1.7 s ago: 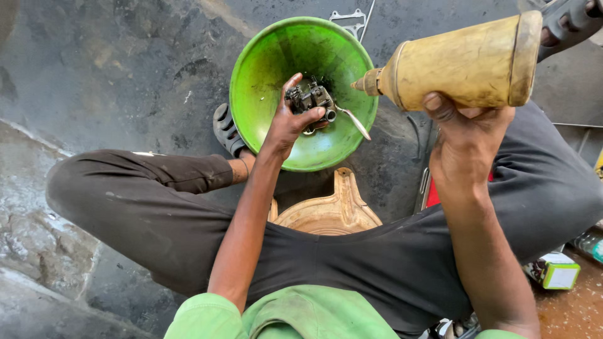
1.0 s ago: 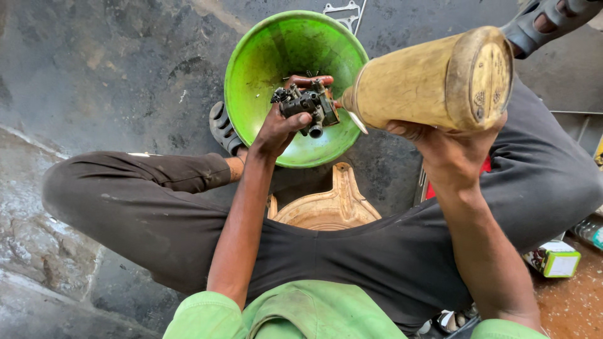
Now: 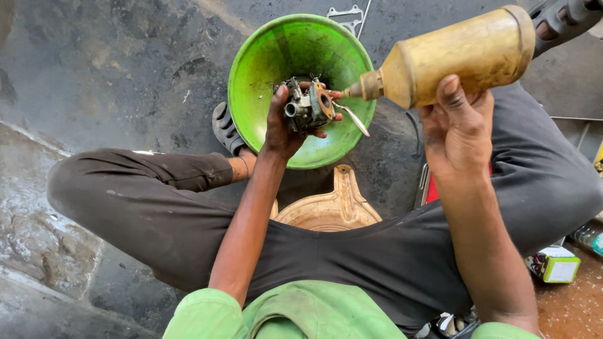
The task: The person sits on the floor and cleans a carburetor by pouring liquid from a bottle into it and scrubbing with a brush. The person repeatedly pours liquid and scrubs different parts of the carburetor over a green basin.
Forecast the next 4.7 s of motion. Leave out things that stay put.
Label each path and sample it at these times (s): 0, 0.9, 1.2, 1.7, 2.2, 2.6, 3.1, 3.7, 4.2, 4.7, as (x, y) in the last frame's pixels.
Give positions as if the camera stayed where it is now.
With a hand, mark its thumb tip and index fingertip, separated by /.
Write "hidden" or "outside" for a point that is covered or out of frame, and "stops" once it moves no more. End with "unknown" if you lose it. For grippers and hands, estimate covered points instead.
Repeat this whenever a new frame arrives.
metal carburetor: (309, 105) (304, 110) (303, 109) (300, 106) (303, 103) (297, 91) (299, 91) (303, 87) stops
yellow plastic squeeze bottle: (450, 60) (419, 86) (424, 88) (418, 88) (430, 87) (423, 72) (414, 84) (404, 83) (384, 95) (380, 94)
left hand: (280, 85)/(322, 82) (274, 88)/(312, 85) (276, 88)/(315, 86) (271, 85)/(308, 80) (274, 82)/(316, 84) (280, 80)/(293, 78) (307, 83)/(297, 75) (287, 78)/(303, 73) (293, 78)/(304, 75) (280, 78)/(306, 71)
right hand: (453, 81)/(443, 67) (383, 125)/(403, 98) (389, 127)/(415, 94) (392, 131)/(422, 81) (392, 123)/(433, 77) (390, 109)/(413, 81) (375, 118)/(406, 83) (368, 124)/(396, 86) (351, 131)/(382, 86) (352, 133)/(388, 82)

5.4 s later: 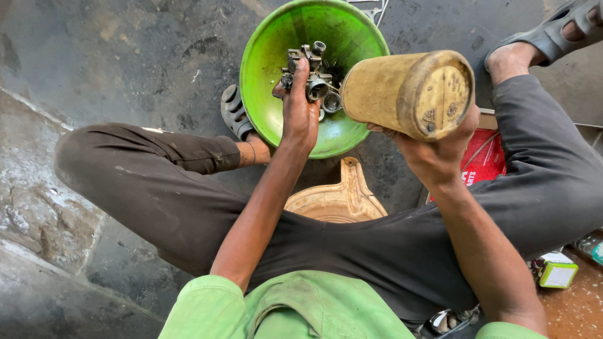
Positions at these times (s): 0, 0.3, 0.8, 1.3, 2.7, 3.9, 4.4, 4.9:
metal carburetor: (308, 73) (309, 68) (291, 71) (309, 73) (310, 54) (298, 68) (290, 84) (304, 64)
yellow plastic squeeze bottle: (405, 93) (394, 99) (548, 47) (499, 78) (419, 122) (413, 112) (419, 109) (419, 109)
white toothbrush: (361, 104) (361, 104) (361, 104) (361, 104) (361, 104) (361, 104) (354, 91) (335, 69)
left hand: (300, 64)/(304, 57) (316, 72)/(290, 64) (322, 121)/(209, 39) (296, 57)/(304, 49) (272, 55)/(315, 43) (262, 60)/(305, 46) (250, 66)/(322, 65) (268, 54)/(307, 37)
right hand: (372, 127)/(408, 83) (370, 128)/(407, 83) (565, 90)/(531, 49) (460, 86)/(502, 59) (377, 129)/(416, 82) (417, 104)/(427, 87) (369, 115)/(370, 105) (379, 99)/(380, 91)

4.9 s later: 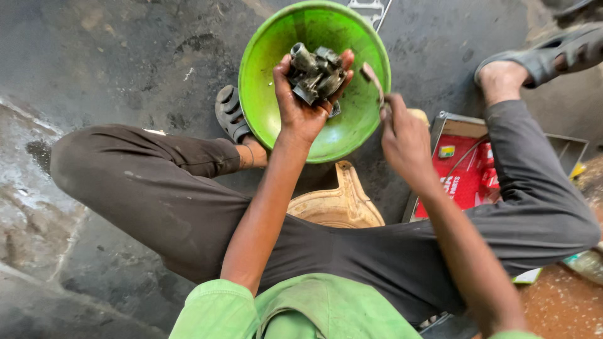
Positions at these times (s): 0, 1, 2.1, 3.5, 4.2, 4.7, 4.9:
metal carburetor: (316, 73) (323, 85) (346, 76) (374, 90) (334, 114) (336, 115) (332, 118)
white toothbrush: (378, 89) (356, 137) (342, 176) (381, 183) (364, 268) (321, 202) (312, 221)
left hand: (280, 60)/(320, 46) (287, 75)/(312, 63) (343, 89)/(330, 56) (290, 55)/(357, 42) (289, 61)/(320, 83) (297, 82)/(328, 93) (288, 75)/(323, 85)
right hand: (384, 113)/(384, 104) (353, 136)/(353, 138) (350, 144)/(350, 145) (402, 100)/(371, 118) (384, 218)/(396, 183) (334, 177)/(338, 169) (333, 173)/(334, 165)

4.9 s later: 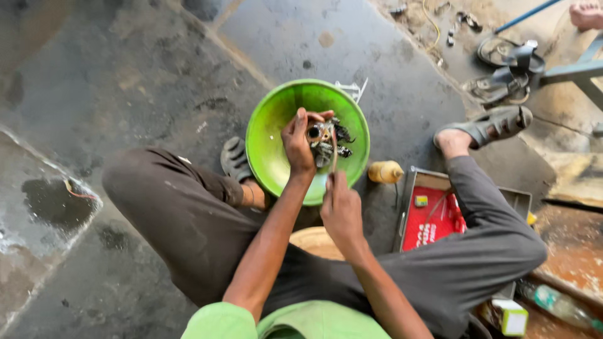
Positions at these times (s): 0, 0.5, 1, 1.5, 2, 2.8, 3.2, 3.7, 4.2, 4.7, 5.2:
metal carburetor: (327, 141) (325, 134) (313, 131) (292, 126) (302, 125) (306, 135) (308, 128) (302, 128) (301, 126) (307, 127) (307, 137)
white toothbrush: (334, 158) (329, 153) (372, 156) (332, 156) (333, 145) (395, 145) outside (387, 178) (452, 163) (530, 161) (334, 150)
left hand: (299, 110)/(321, 120) (295, 111)/(314, 118) (282, 110)/(301, 116) (262, 113)/(279, 111) (270, 107)/(289, 111) (274, 118)/(289, 119) (279, 114)/(292, 114) (276, 116)/(295, 105) (270, 118)/(286, 107) (277, 121)/(298, 110) (280, 124)/(298, 122)
right hand: (327, 184)/(328, 179) (322, 181)/(327, 178) (366, 183)/(363, 184) (340, 168)/(337, 151) (340, 161)/(337, 143) (405, 184)/(397, 148) (574, 250)/(570, 228) (392, 188)/(389, 191) (450, 189)/(438, 172) (523, 192)/(513, 162) (336, 173)/(335, 146)

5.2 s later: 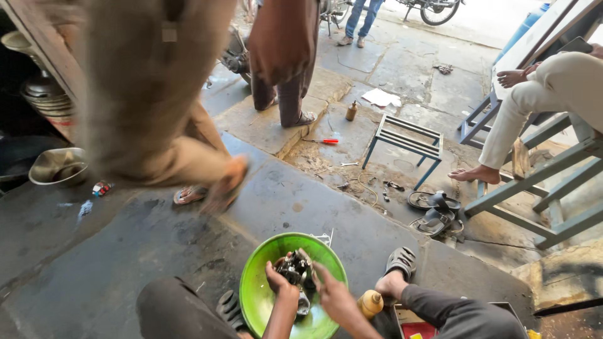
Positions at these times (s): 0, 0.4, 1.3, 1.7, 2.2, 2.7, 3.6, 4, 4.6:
metal carburetor: (293, 269) (294, 270) (297, 267) (297, 263) (294, 269) (302, 257) (314, 254) (313, 254) (307, 265)
white toothbrush: (314, 272) (314, 278) (318, 273) (312, 275) (313, 270) (346, 272) (329, 271) (328, 269) (325, 284)
left hand: (269, 264)/(283, 259) (271, 258)/(286, 257) (270, 254)/(285, 253) (270, 248)/(285, 247) (266, 259)/(281, 256) (280, 240)/(297, 249) (313, 240)/(318, 241) (311, 241)/(315, 244) (302, 245)/(310, 251)
right hand: (321, 292)/(314, 268) (323, 297)/(319, 270) (325, 294)/(322, 266) (318, 293)/(313, 266) (320, 297)/(317, 267) (374, 310)/(361, 283) (338, 288)/(327, 268) (342, 293)/(329, 271) (336, 302)/(324, 284)

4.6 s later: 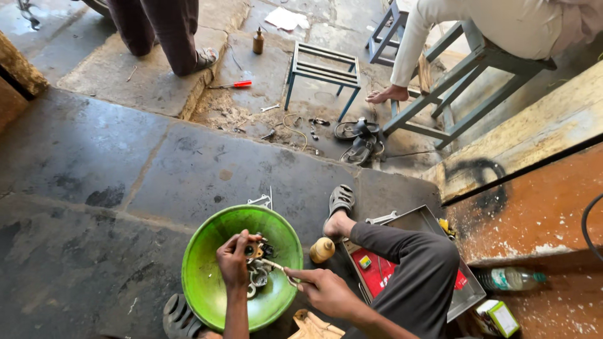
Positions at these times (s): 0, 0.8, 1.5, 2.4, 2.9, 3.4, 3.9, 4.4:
metal carburetor: (256, 251) (265, 241) (246, 234) (239, 238) (242, 243) stops
white toothbrush: (281, 269) (275, 279) (252, 243) (277, 250) (259, 247) (252, 251) (249, 259) (247, 260)
left hand: (246, 231)/(257, 235) (252, 225)/(261, 227) (211, 236)/(225, 233) (202, 241)/(219, 234) (203, 245)/(220, 238) (199, 247)/(217, 238) (198, 249)/(218, 241) (200, 251)/(221, 241)
right hand: (296, 285)/(279, 269) (291, 294)/(282, 287) (276, 283)/(260, 252) (294, 285)/(280, 249) (276, 281)/(266, 247) (262, 287)/(255, 251) (264, 296)/(258, 258) (262, 294)/(252, 255)

